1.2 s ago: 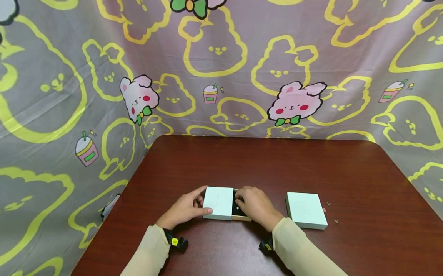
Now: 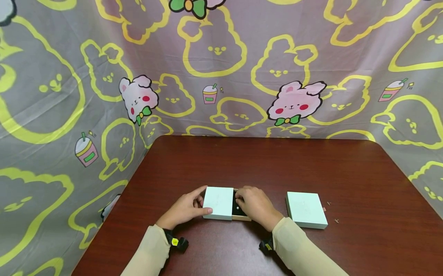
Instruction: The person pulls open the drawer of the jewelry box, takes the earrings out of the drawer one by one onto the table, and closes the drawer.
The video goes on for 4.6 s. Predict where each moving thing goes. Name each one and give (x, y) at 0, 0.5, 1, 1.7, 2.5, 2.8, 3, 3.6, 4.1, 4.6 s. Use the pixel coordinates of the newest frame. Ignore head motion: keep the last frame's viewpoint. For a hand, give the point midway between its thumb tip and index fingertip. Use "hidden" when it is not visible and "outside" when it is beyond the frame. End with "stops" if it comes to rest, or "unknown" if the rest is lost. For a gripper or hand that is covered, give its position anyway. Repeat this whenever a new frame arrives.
small pearl stud earring: hidden hidden hidden hidden hidden hidden hidden (243, 197) (246, 197) (252, 196)
right hand: (236, 200) (236, 200) (236, 200) (236, 199) (237, 199) (237, 200) (238, 200) (242, 198) (247, 197) (252, 199)

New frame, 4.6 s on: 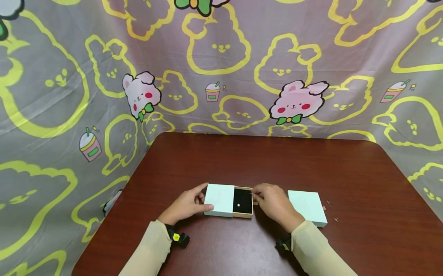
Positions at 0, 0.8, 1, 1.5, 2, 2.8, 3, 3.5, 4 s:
small pearl stud earring: (253, 194) (259, 195) (260, 195) (262, 196) (262, 197) (262, 199) stops
right hand: (253, 196) (258, 197) (260, 197) (261, 196) (263, 197) stops

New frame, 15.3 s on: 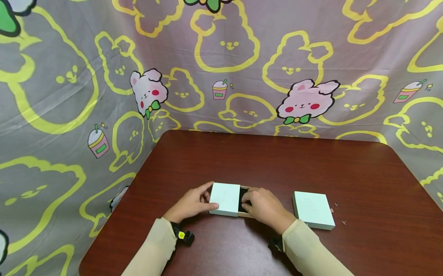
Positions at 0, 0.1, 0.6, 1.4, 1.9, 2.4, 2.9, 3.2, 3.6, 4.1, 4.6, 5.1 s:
right hand: (242, 206) (242, 205) (242, 205) (243, 204) (243, 203) (242, 202) (243, 201) (243, 201) (243, 201) (245, 200) (247, 200) (251, 201)

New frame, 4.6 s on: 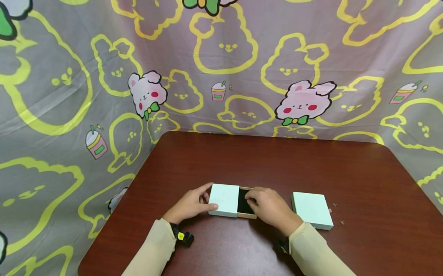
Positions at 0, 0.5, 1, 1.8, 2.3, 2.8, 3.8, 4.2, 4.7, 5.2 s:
small pearl stud earring: (247, 201) (251, 202) (256, 203) (259, 205) (263, 209) (266, 210) stops
right hand: (246, 200) (250, 202) (256, 203) (259, 206) (262, 207) (266, 208) stops

